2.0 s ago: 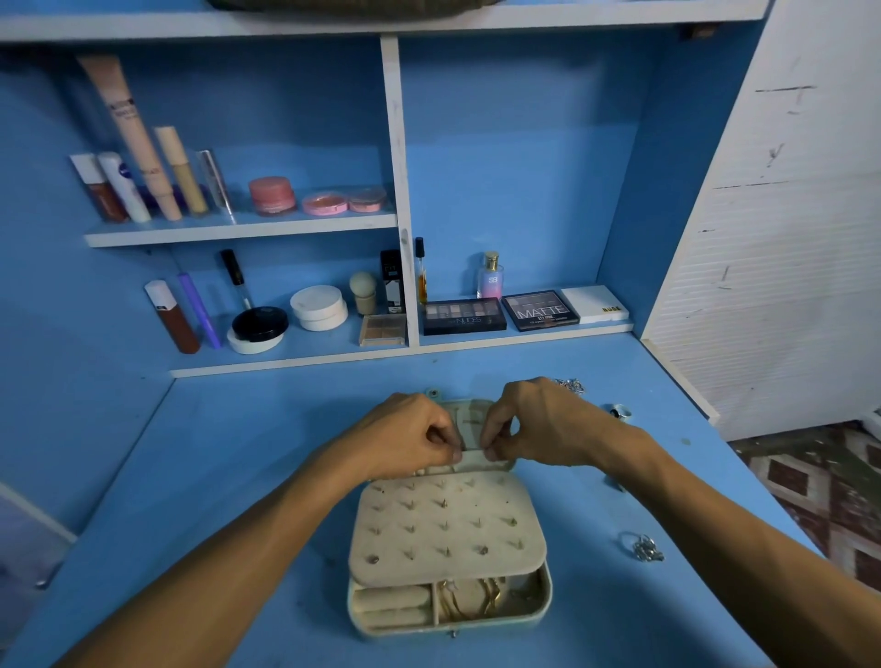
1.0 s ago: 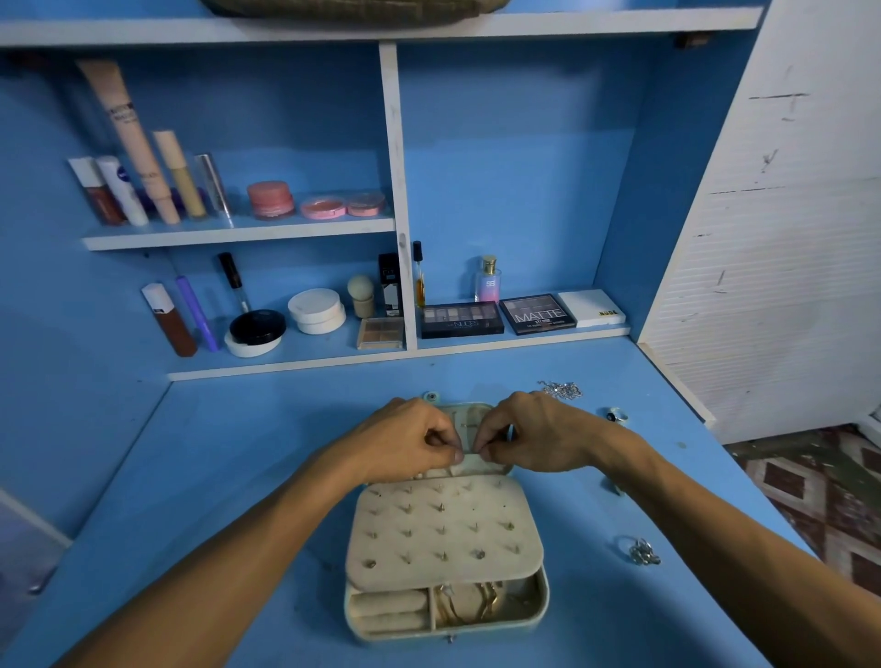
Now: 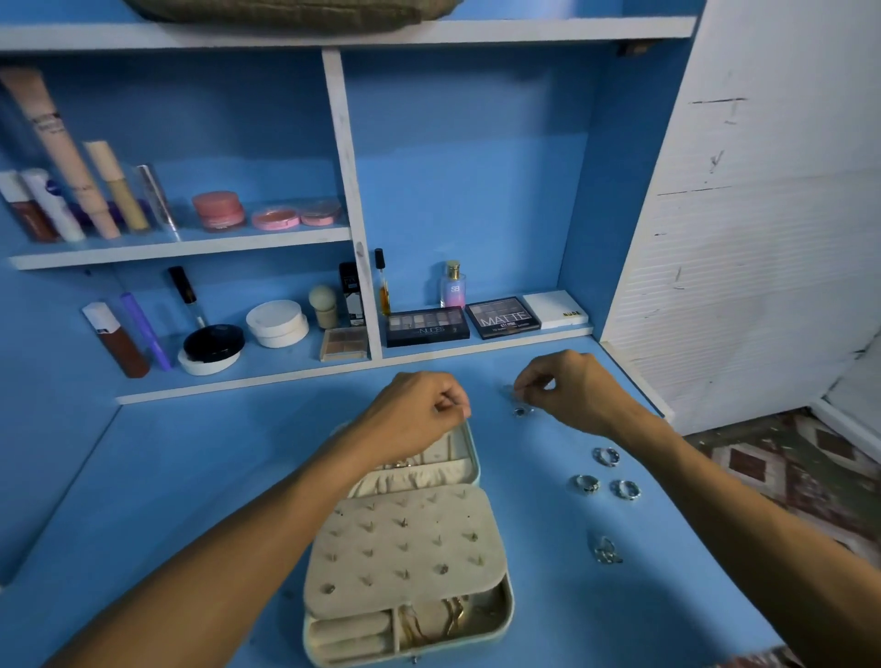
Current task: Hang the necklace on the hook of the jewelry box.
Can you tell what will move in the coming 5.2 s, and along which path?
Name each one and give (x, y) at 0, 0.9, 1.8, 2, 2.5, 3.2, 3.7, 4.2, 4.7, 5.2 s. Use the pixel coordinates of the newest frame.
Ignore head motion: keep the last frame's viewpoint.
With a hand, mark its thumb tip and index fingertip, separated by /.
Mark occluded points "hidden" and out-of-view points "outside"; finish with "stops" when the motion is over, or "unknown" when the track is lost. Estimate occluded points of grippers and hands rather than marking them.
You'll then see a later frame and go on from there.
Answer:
silver pendant necklace: (518, 395) (532, 380) (552, 222) (535, 240) (419, 388) (439, 418) (415, 398) (427, 412) (431, 423) (433, 429)
left hand: (465, 407)/(465, 412) (507, 367)/(513, 362) (518, 319)/(536, 339) (492, 354)/(505, 366) (400, 367)/(410, 391) (397, 408)/(411, 370) (397, 382)/(406, 389) (406, 408)/(383, 434) (411, 419)/(392, 428) (415, 440)/(391, 443)
right hand: (532, 391)/(520, 397) (557, 357)/(550, 362) (560, 218)/(549, 224) (539, 239)/(532, 240) (432, 389)/(434, 401) (431, 386)/(428, 407) (438, 396)/(428, 397) (455, 408)/(447, 410) (451, 409)/(441, 411) (465, 420)/(453, 427)

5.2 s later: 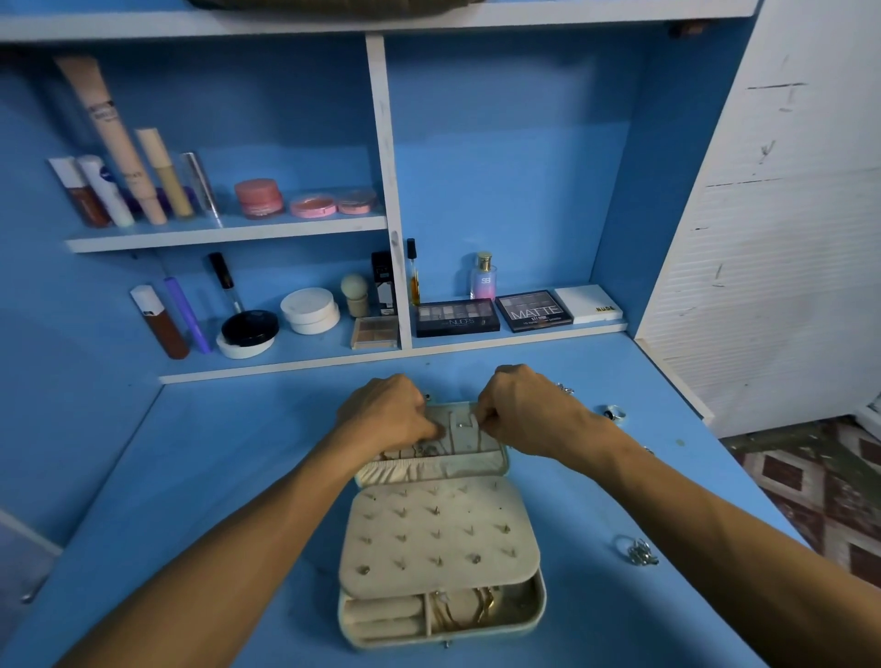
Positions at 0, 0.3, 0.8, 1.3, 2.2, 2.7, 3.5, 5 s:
silver chain necklace: (566, 390) (566, 390) (566, 390) (566, 390) (566, 390) (545, 402) (560, 395) (527, 383)
left hand: (442, 432)/(418, 434) (436, 440)/(426, 445) (437, 439)/(442, 449) (449, 454)/(457, 451) (454, 457)/(458, 439) (495, 399)/(495, 403) (531, 374)/(532, 379) (480, 291)/(495, 310)
right hand: (493, 414)/(481, 420) (476, 432)/(463, 420) (493, 423)/(474, 431) (487, 428)/(473, 434) (486, 450)/(474, 458) (555, 398)/(539, 405) (586, 366)/(578, 373) (525, 308)/(520, 333)

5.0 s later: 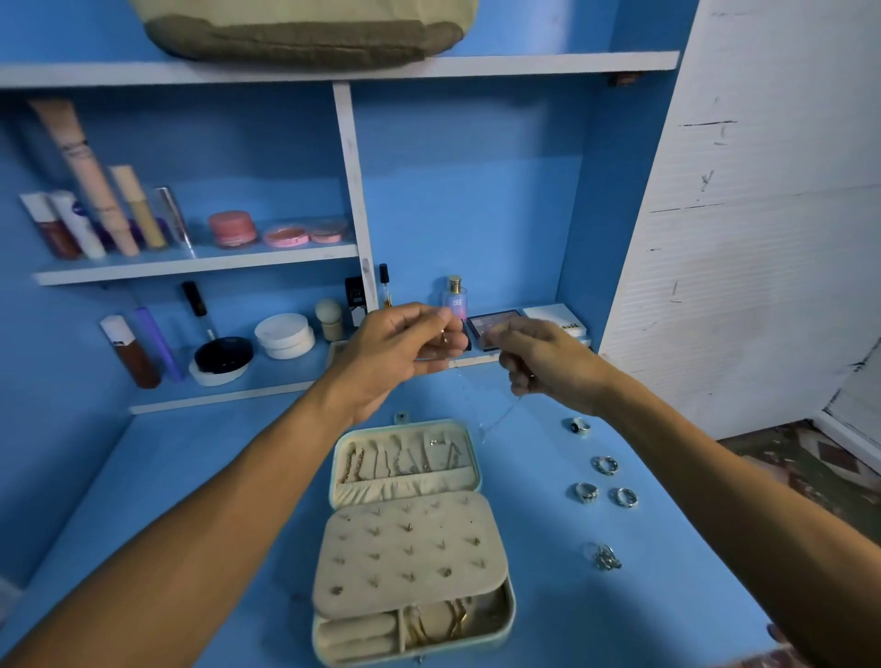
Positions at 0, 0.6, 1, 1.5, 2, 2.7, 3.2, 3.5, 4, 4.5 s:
silver chain necklace: (489, 399) (430, 357) (423, 420) (398, 390) (406, 428) (410, 446) (411, 454) stops
left hand: (444, 314)/(459, 331) (370, 302)/(382, 309) (366, 406)/(359, 421) (392, 364)/(414, 378) (374, 414)/(365, 432) (392, 437)/(391, 434) (383, 462)/(403, 459) (388, 464)/(406, 459) (389, 471)/(396, 470) (398, 474)/(397, 471)
right hand: (488, 328)/(484, 352) (453, 377)/(467, 404) (462, 377)/(448, 398) (431, 336)/(425, 358) (449, 401)/(437, 407) (440, 432)/(436, 439) (448, 450)/(424, 460) (448, 445)/(420, 444) (449, 447)/(428, 460) (447, 450)/(428, 464)

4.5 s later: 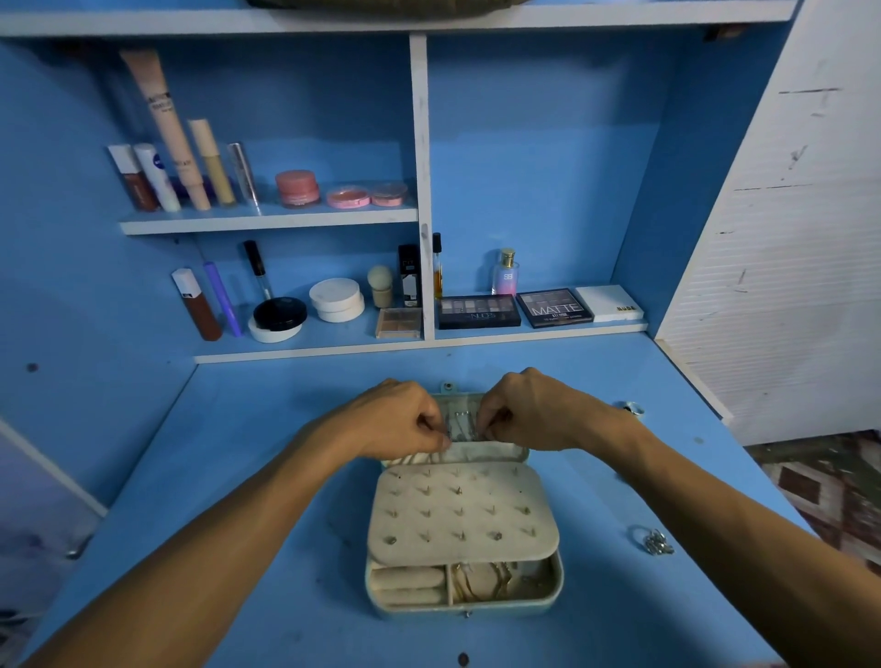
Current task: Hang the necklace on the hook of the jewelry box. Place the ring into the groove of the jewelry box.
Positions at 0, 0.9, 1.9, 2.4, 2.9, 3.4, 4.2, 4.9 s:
mint jewelry box with hinged earring panel: (463, 508) (463, 508) (462, 511) (461, 510) (461, 489) (461, 492) (463, 494) (469, 476)
left hand: (448, 440)/(445, 438) (441, 434)/(440, 439) (360, 502)/(399, 472) (391, 462)/(394, 463) (394, 425)/(392, 436) (395, 430)/(392, 424) (399, 419)/(387, 399) (467, 462)/(473, 447)
right hand: (497, 421)/(476, 433) (497, 420)/(484, 436) (554, 524)/(512, 470) (538, 454)/(535, 449) (522, 407)/(516, 403) (518, 408)/(512, 403) (517, 413)/(509, 415) (521, 472)/(512, 459)

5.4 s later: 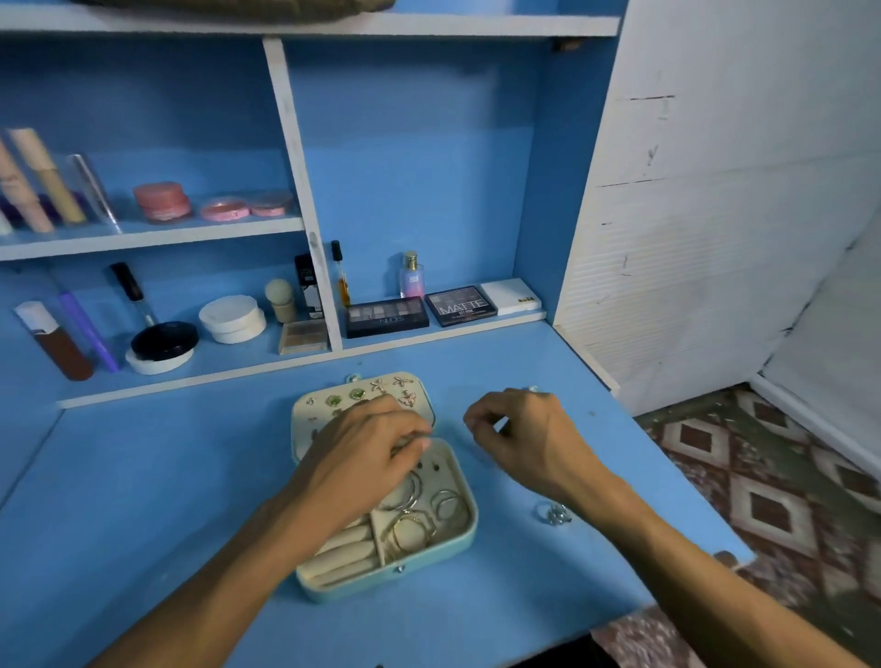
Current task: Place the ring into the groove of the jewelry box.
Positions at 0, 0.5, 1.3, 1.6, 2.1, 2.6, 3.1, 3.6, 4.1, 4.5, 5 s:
silver ring with dark inlay: hidden hidden (414, 415) (300, 472) (314, 480) (319, 484) (319, 490) stops
silver band ring: (579, 459) (582, 457) (481, 443) (379, 458) (370, 453) (357, 473) (342, 492) (344, 496) stops
left hand: (427, 432)/(435, 422) (569, 446)/(561, 424) (413, 419)/(424, 403) (296, 477)/(313, 464) (319, 480)/(330, 468) (319, 492)/(327, 473) (322, 486)/(325, 483) (328, 495)/(323, 471) (335, 506)/(322, 475) stops
right hand: (480, 425)/(471, 431) (589, 452)/(582, 447) (484, 452)/(474, 446) (386, 461)/(379, 454) (376, 458)/(369, 450) (355, 481)/(356, 473) (342, 502)/(340, 490) (354, 491)/(336, 491) (352, 499)/(335, 497) (352, 503)/(336, 506) (364, 497)/(350, 505)

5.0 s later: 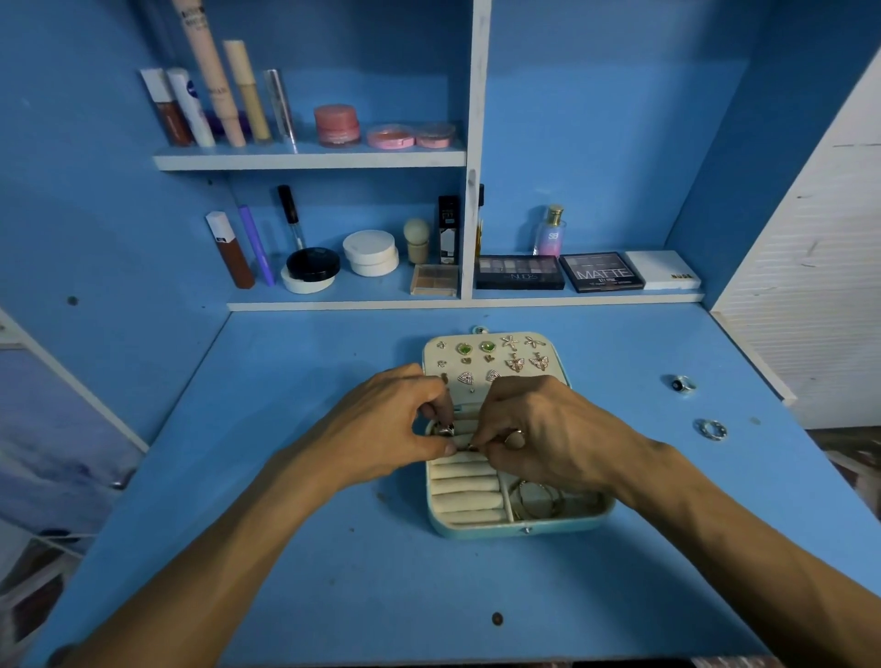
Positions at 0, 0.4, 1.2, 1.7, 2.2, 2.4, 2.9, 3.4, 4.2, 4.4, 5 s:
silver ring with black stone: (683, 384) (683, 384) (687, 386) (682, 379) (544, 367) (464, 400) (453, 447) (459, 453) stops
patterned silver band ring: (712, 430) (712, 430) (717, 423) (728, 426) (579, 400) (530, 407) (503, 412) (500, 417) (491, 445) (483, 453) (476, 470)
left hand: (460, 447)/(450, 420) (499, 402)/(496, 399) (678, 392)/(698, 375) (684, 380)/(680, 382) (546, 368)/(544, 371) (462, 402)/(465, 407) (453, 443)/(465, 434) (471, 453)/(470, 449) (462, 454)/(470, 448) stops
right hand: (494, 449)/(478, 453) (531, 423)/(515, 419) (718, 427)/(701, 405) (724, 432)/(728, 428) (585, 407)/(577, 401) (526, 415)/(525, 406) (508, 421)/(497, 408) (509, 423)/(498, 411) (503, 449)/(484, 435) (496, 458)/(480, 444) (495, 467)/(471, 469)

